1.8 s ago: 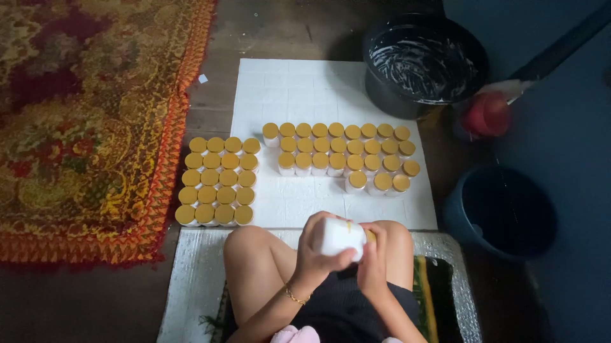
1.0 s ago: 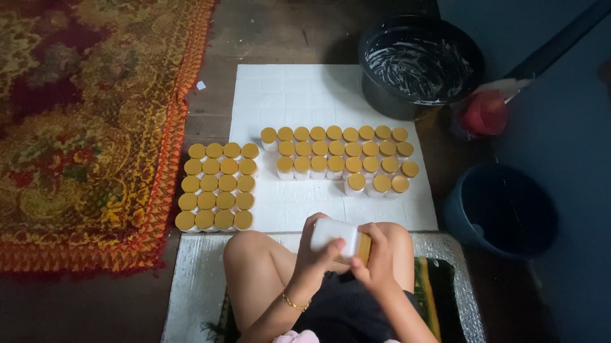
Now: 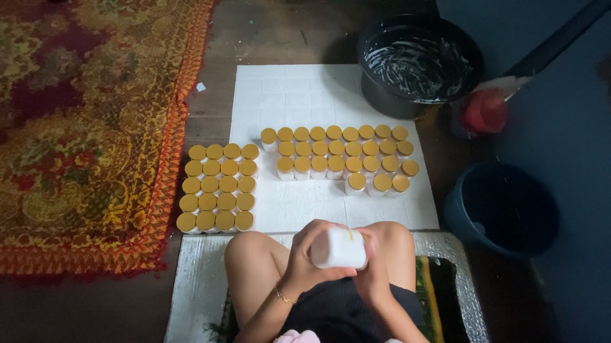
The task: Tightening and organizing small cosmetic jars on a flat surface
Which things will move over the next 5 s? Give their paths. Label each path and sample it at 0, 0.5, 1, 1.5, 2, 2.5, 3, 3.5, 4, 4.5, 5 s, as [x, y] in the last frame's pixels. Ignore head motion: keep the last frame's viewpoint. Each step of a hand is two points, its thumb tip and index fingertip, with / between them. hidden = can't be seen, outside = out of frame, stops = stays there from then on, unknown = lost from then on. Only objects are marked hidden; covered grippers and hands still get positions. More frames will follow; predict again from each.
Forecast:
white cosmetic jar with gold lid: [341, 249] [338, 241] [337, 238] [334, 250] [337, 244] [339, 240] [336, 246] [337, 254] [330, 241] stops
left hand: [354, 274]/[341, 232] [332, 243]/[326, 215] [319, 238]/[326, 215] [334, 268]/[330, 224] [327, 240]/[334, 221] [324, 236]/[328, 214] [343, 267]/[335, 227] [337, 268]/[331, 237] [320, 233]/[324, 218] [331, 262]/[322, 217] [327, 256]/[320, 222]
right hand: [370, 243]/[353, 232] [346, 261]/[360, 231] [337, 263]/[356, 229] [363, 239]/[346, 231] [343, 265]/[358, 236] [340, 266]/[356, 232] [363, 238]/[346, 229] [363, 253]/[349, 239] [335, 262]/[349, 230] [357, 239]/[342, 229] [351, 254]/[350, 232]

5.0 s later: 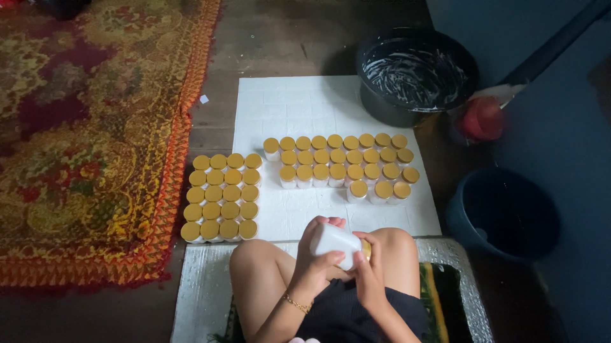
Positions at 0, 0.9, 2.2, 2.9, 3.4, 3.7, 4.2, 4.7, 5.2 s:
white cosmetic jar with gold lid: [340, 246] [313, 247] [344, 243] [349, 241] [346, 240] [346, 247] [338, 239] [336, 248] [335, 241]
left hand: [335, 256]/[327, 223] [319, 253]/[302, 236] [324, 226]/[334, 223] [354, 254]/[337, 213] [340, 240]/[342, 220] [351, 265]/[344, 224] [330, 232]/[338, 227] [350, 264]/[329, 226] [321, 224]/[333, 222]
right hand: [358, 255]/[357, 234] [339, 233]/[325, 233] [342, 262]/[358, 227] [373, 233]/[358, 230] [357, 252]/[369, 232] [371, 239]/[353, 235] [342, 258]/[356, 225] [366, 240]/[349, 236] [336, 264]/[353, 231]

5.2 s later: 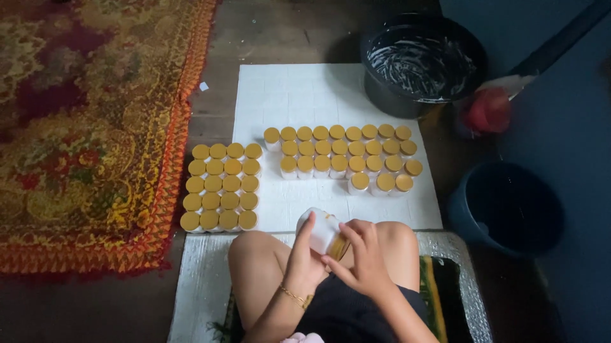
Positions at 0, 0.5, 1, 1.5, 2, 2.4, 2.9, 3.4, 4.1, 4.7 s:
white cosmetic jar with gold lid: [324, 233] [328, 239] [326, 236] [332, 242] [337, 227] [336, 236] [336, 246] [327, 223] [322, 229] [323, 226]
left hand: [310, 217]/[322, 215] [338, 256]/[322, 218] [295, 222]/[314, 216] [341, 260]/[330, 232] [308, 213]/[327, 205] [339, 241]/[327, 226] [330, 256]/[330, 240] [304, 227]/[297, 202] [323, 235]/[311, 207] [306, 218]/[322, 207]
right hand: [324, 257]/[341, 224] [356, 227]/[339, 226] [331, 250]/[345, 212] [360, 227]/[339, 225] [345, 231]/[349, 205] [349, 239]/[351, 218] [353, 224]/[337, 227] [352, 217]/[339, 205] [343, 238]/[340, 219] [326, 247]/[338, 216]

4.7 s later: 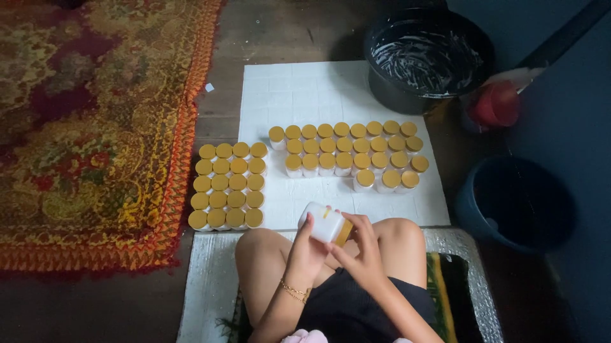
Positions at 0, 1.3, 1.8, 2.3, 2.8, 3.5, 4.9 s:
white cosmetic jar with gold lid: [326, 225] [329, 235] [333, 223] [332, 233] [327, 228] [329, 233] [338, 230]
left hand: [309, 217]/[325, 206] [333, 243]/[319, 212] [320, 225]/[320, 203] [339, 253]/[326, 213] [319, 222]/[329, 214] [332, 253]/[319, 209] [331, 236]/[322, 206]
right hand: [328, 246]/[341, 215] [359, 231]/[349, 222] [336, 241]/[350, 212] [363, 220]/[343, 217] [326, 249]/[342, 216] [360, 227]/[342, 222] [355, 237]/[357, 216]

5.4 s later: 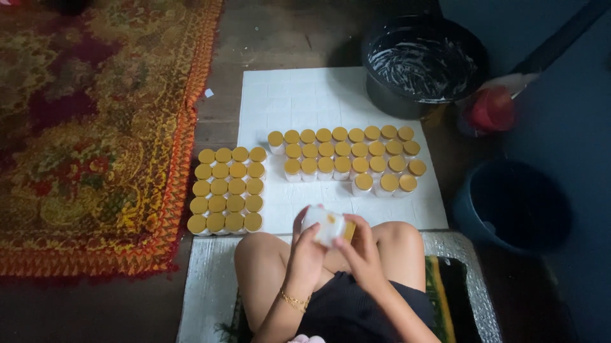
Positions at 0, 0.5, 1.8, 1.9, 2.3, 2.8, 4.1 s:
white cosmetic jar with gold lid: [327, 227] [331, 243] [331, 225] [332, 228] [330, 232] [333, 225] [341, 240]
left hand: [316, 230]/[309, 207] [333, 260]/[321, 220] [322, 223]/[324, 207] [324, 221]/[333, 211] [337, 246]/[323, 211] [324, 216]/[329, 210] [348, 258]/[336, 217]
right hand: [337, 244]/[343, 218] [358, 246]/[348, 231] [337, 243]/[348, 214] [338, 247]/[350, 217] [361, 234]/[350, 223] [335, 246]/[345, 220] [370, 226]/[352, 218]

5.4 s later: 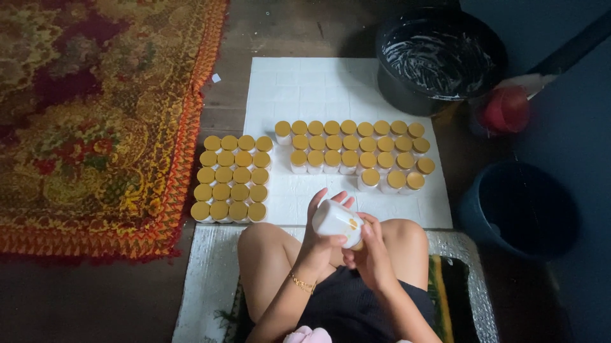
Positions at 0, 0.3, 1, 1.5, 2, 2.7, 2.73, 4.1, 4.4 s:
white cosmetic jar with gold lid: [339, 224] [340, 230] [332, 286] [305, 220] [282, 214] [273, 211] stops
white cosmetic jar with gold lid: [368, 180] [368, 180] [368, 180] [368, 180] [368, 180] [368, 180] [368, 180] [349, 214] [358, 240]
left hand: [341, 240]/[326, 190] [334, 220]/[339, 208] [329, 308]/[329, 274] [284, 300]/[269, 259] [290, 296]/[270, 260] [288, 273]/[262, 241] [287, 265]/[260, 235] [336, 203]/[345, 198] [372, 260]/[350, 222]
right hand: [368, 226]/[355, 215] [341, 250]/[357, 225] [340, 264]/[327, 285] [296, 223]/[301, 208] [276, 222]/[274, 194] [293, 213]/[298, 188] [303, 211]/[309, 189] [377, 197]/[358, 195] [392, 205]/[372, 224]

